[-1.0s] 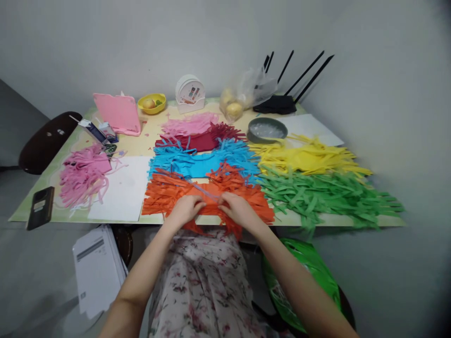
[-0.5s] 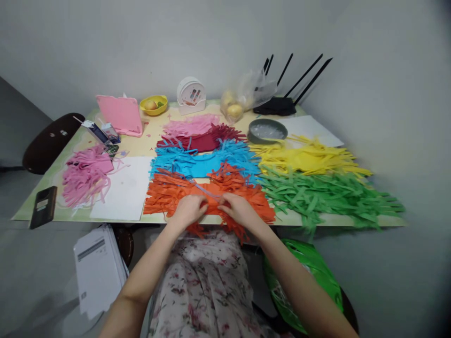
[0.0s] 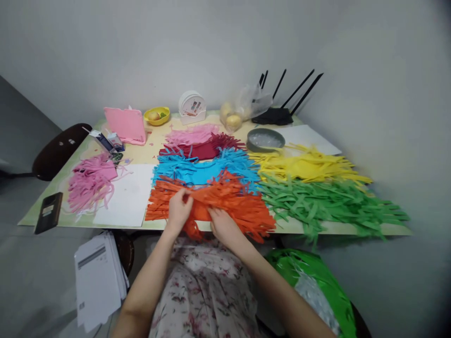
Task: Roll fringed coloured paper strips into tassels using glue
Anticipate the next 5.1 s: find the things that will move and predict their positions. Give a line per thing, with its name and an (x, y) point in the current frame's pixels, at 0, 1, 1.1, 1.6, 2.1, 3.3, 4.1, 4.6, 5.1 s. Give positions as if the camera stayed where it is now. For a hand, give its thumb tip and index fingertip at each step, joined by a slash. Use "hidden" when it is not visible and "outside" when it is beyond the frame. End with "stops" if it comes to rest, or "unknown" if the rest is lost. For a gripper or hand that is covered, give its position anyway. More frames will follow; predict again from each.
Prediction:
orange fringed paper strip: (204, 196) (195, 191) (196, 189) (202, 184) (203, 183) (201, 192) (201, 193) (202, 195) (200, 196)
left hand: (189, 197)/(191, 196) (179, 195)/(184, 191) (179, 191)/(184, 189) (180, 185)/(190, 175) (178, 183)/(184, 187) (191, 192)/(179, 197) (189, 189)/(177, 195) (189, 191)/(178, 196) (184, 194)/(184, 192)
right hand: (213, 220)/(205, 208) (210, 191)/(195, 186) (218, 189)/(204, 185) (227, 182)/(214, 178) (230, 181)/(219, 183) (212, 187)/(209, 180) (212, 188)/(221, 192) (212, 193)/(221, 196) (215, 194)/(217, 194)

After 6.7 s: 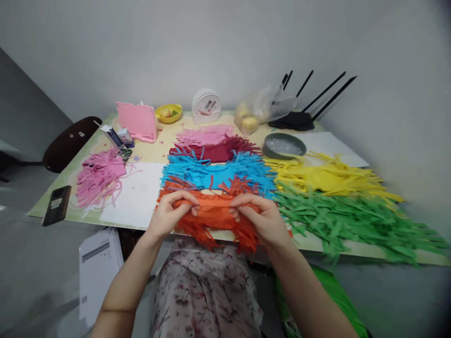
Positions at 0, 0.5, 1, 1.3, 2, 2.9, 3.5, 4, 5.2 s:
orange fringed paper strip: (214, 207) (216, 208) (219, 207) (218, 208) (222, 214) (232, 193) (203, 194) (191, 196) (208, 210)
left hand: (194, 203)/(197, 205) (201, 205)/(202, 204) (201, 206)/(209, 204) (199, 212)/(207, 216) (213, 215)/(217, 218) (224, 182)/(227, 180) (203, 182)/(207, 190) (191, 179)/(193, 181) (205, 199)/(209, 199)
right hand: (234, 204)/(230, 207) (232, 207)/(229, 206) (233, 207)/(230, 205) (233, 210)/(230, 210) (239, 233)/(223, 214) (233, 179)/(227, 178) (269, 138)/(269, 138) (264, 135)/(262, 139) (211, 197)/(210, 199)

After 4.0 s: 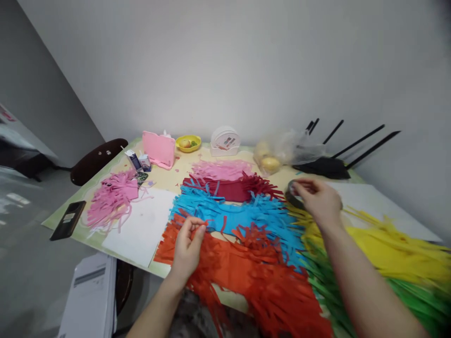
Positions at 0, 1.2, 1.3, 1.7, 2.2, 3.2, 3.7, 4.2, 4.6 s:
orange fringed paper strip: (202, 246) (219, 280) (220, 281) (220, 283) (220, 283) (222, 295) (248, 296) (242, 282) (230, 287)
left hand: (204, 225)/(206, 227) (218, 258)/(222, 258) (218, 258)/(222, 259) (224, 262)/(221, 263) (220, 260)/(220, 256) (223, 271)/(225, 264) (246, 322)/(258, 312) (227, 269)/(224, 262) (220, 271)/(218, 267)
right hand: (292, 184)/(288, 187) (225, 258)/(223, 259) (224, 258)/(223, 259) (224, 257)/(223, 258) (224, 259)/(225, 260) (228, 262)/(229, 268) (253, 232)/(251, 235) (266, 273)/(261, 266) (244, 275)/(239, 270)

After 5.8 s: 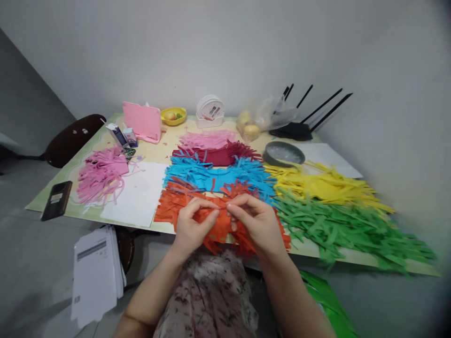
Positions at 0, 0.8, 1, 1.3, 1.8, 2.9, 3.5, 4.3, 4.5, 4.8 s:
orange fringed paper strip: (221, 221) (134, 189) (124, 161) (144, 157) (148, 159) stops
orange fringed paper strip: hidden (220, 206) (220, 206) (220, 206) (220, 206) (230, 212) (141, 166) (230, 193) (237, 192) (240, 193)
left hand: (216, 210)/(217, 210) (130, 174)/(133, 175) (127, 149)/(130, 149) (157, 151)/(155, 152) (218, 231)/(223, 224) (216, 214)/(216, 215) (119, 170)/(119, 168) (194, 194)/(206, 189) (199, 188)/(209, 181) (200, 185)/(212, 184)
right hand: (226, 207)/(228, 211) (188, 189)/(188, 185) (204, 197)/(202, 196) (224, 212)/(221, 211) (228, 228)/(221, 224) (228, 221)/(224, 221) (223, 221)/(217, 209) (243, 200)/(225, 189) (251, 196)/(231, 183) (258, 194)/(235, 183)

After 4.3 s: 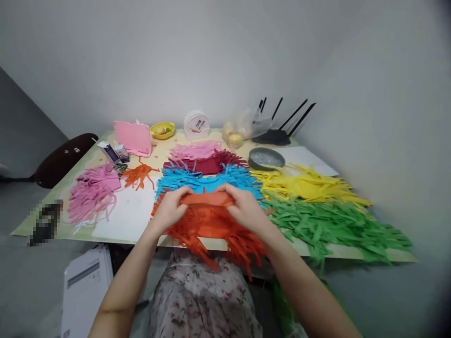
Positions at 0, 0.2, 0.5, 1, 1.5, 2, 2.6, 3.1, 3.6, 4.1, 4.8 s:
orange fringed paper strip: (206, 201) (210, 199) (212, 201) (209, 208) (206, 214) (208, 215) (208, 217) (209, 218) (212, 217) stops
left hand: (184, 204)/(194, 199) (187, 199)/(196, 191) (187, 196)/(198, 194) (180, 205)/(201, 204) (203, 207)/(196, 213) (204, 205)/(191, 215) (201, 210)/(193, 213) (201, 210)/(188, 220) (191, 212)/(197, 214) (200, 211)/(186, 221) (199, 210)/(193, 210)
right hand: (229, 206)/(212, 197) (234, 202)/(216, 192) (240, 200)/(219, 191) (221, 198)/(211, 182) (214, 205)/(219, 208) (219, 205)/(235, 211) (224, 212)/(236, 216) (227, 214)/(233, 221) (234, 213)/(231, 216) (228, 213)/(234, 221) (228, 212)/(230, 215)

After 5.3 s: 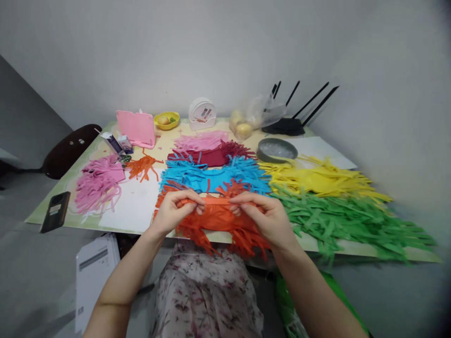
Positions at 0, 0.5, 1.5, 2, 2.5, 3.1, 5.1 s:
orange fringed paper strip: (217, 207) (215, 208) (215, 215) (219, 215) (217, 213) (216, 218) (190, 183)
left hand: (200, 203)/(201, 206) (203, 201)/(202, 204) (202, 215)/(210, 214) (210, 212)/(214, 213) (205, 207)/(210, 208) (207, 213)/(213, 212) (192, 174)/(195, 173)
right hand: (238, 203)/(229, 204) (232, 204)/(230, 205) (241, 216)/(228, 220) (230, 215)/(218, 206) (230, 210)/(221, 208) (234, 219)/(220, 224) unknown

